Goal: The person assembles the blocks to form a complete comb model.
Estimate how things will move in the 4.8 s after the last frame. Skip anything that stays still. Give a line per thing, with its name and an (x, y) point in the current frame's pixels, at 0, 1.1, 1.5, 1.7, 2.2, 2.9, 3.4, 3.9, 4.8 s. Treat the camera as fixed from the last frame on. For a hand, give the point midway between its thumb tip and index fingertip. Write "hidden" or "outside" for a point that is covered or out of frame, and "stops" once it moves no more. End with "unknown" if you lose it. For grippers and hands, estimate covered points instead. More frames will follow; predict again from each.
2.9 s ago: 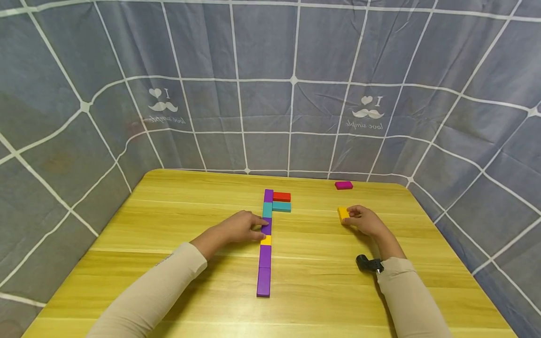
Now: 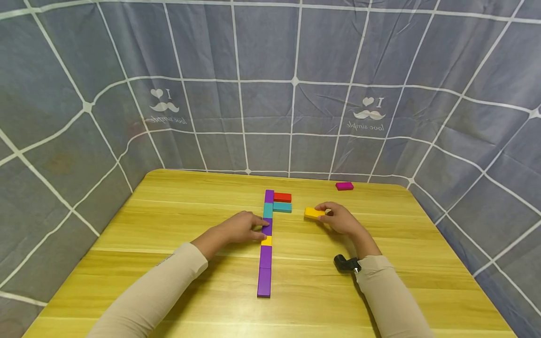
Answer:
yellow rectangular block: (314, 214) (290, 217) (287, 218) stops
right hand: (315, 214) (290, 218) (287, 219) (287, 219) (287, 218) (283, 218) (284, 218) (284, 218) (302, 202)

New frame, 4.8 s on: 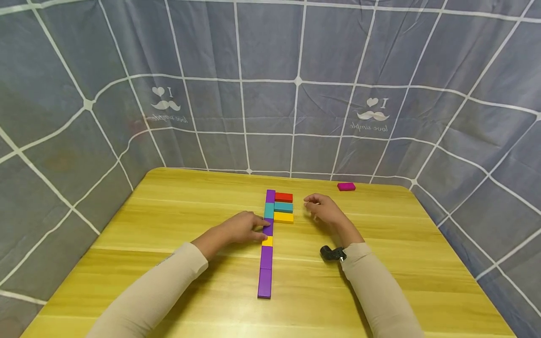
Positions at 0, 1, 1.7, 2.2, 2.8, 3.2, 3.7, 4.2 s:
magenta rectangular block: (347, 187) (344, 186) (344, 193) (344, 197) (342, 198) (343, 197) (341, 199) (340, 201)
right hand: (303, 203) (336, 187) (339, 192) (339, 198) (341, 200) stops

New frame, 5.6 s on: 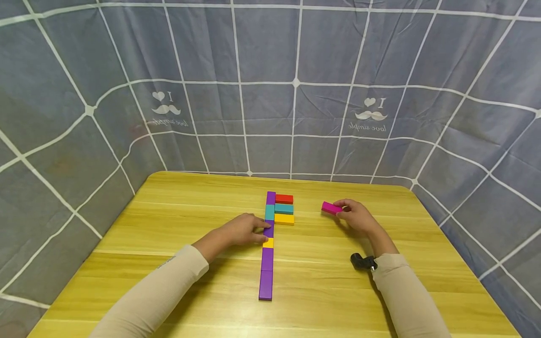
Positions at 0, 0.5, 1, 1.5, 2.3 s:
magenta rectangular block: (332, 208) (321, 215) (308, 221) (296, 226) (286, 231)
right hand: (333, 210) (322, 216) (309, 223) (297, 228) (287, 233)

